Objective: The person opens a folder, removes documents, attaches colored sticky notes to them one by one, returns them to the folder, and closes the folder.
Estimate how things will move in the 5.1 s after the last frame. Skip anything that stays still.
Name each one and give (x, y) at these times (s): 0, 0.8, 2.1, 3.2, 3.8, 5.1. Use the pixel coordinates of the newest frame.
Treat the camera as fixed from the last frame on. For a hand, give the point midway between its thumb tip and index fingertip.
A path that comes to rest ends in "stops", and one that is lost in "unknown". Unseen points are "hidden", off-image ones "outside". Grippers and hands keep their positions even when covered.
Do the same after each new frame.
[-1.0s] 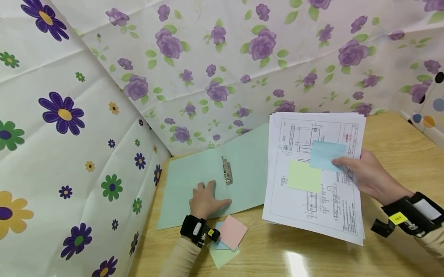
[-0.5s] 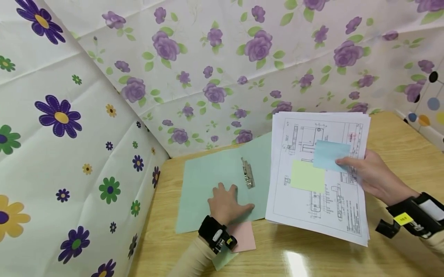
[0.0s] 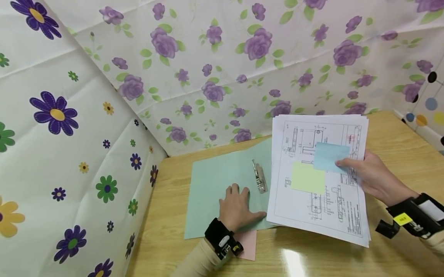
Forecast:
stack of technical drawings with sticky notes: (319, 175) (304, 173) (303, 181) (301, 187) stops
right hand: (329, 150) (309, 153) (319, 148) (259, 148) (257, 154) (256, 150)

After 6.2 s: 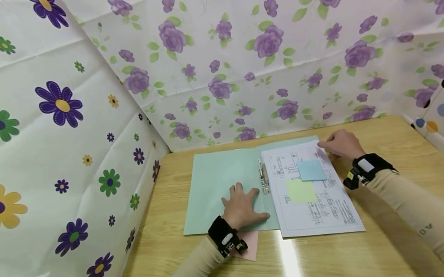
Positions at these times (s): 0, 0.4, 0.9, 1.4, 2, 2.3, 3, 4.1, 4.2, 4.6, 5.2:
right hand: (316, 148) (312, 147) (313, 144) (315, 146) (300, 146) (295, 144) (284, 234) (280, 235) (280, 235) (281, 234) (280, 202)

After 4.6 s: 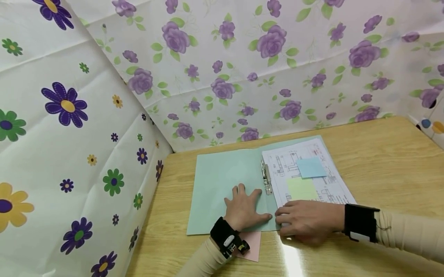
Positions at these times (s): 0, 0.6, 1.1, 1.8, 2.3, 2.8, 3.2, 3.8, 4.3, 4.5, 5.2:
right hand: (283, 235) (283, 203) (326, 159) (331, 175) (329, 174) (327, 173) (325, 173) (323, 173) (314, 170) (305, 183) (285, 172)

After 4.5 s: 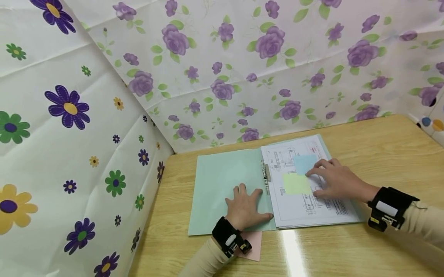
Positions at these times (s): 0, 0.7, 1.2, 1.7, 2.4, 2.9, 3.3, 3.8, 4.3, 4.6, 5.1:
right hand: (305, 182) (286, 171) (260, 161) (257, 159) (256, 162) (258, 165) (258, 165) (256, 164) (255, 160) (255, 164) (257, 178)

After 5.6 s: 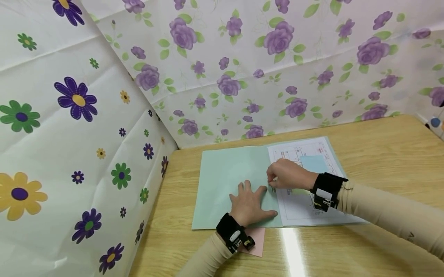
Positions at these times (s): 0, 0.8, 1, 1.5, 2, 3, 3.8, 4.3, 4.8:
right hand: (266, 184) (270, 187) (271, 187) (272, 189) stops

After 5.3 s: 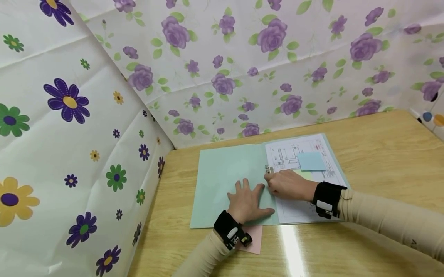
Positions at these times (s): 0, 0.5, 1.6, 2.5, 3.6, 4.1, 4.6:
left hand: (265, 195) (265, 195) (266, 196) (258, 193) (192, 175) (193, 183) (199, 170)
right hand: (270, 190) (271, 188) (319, 180) (319, 184) stops

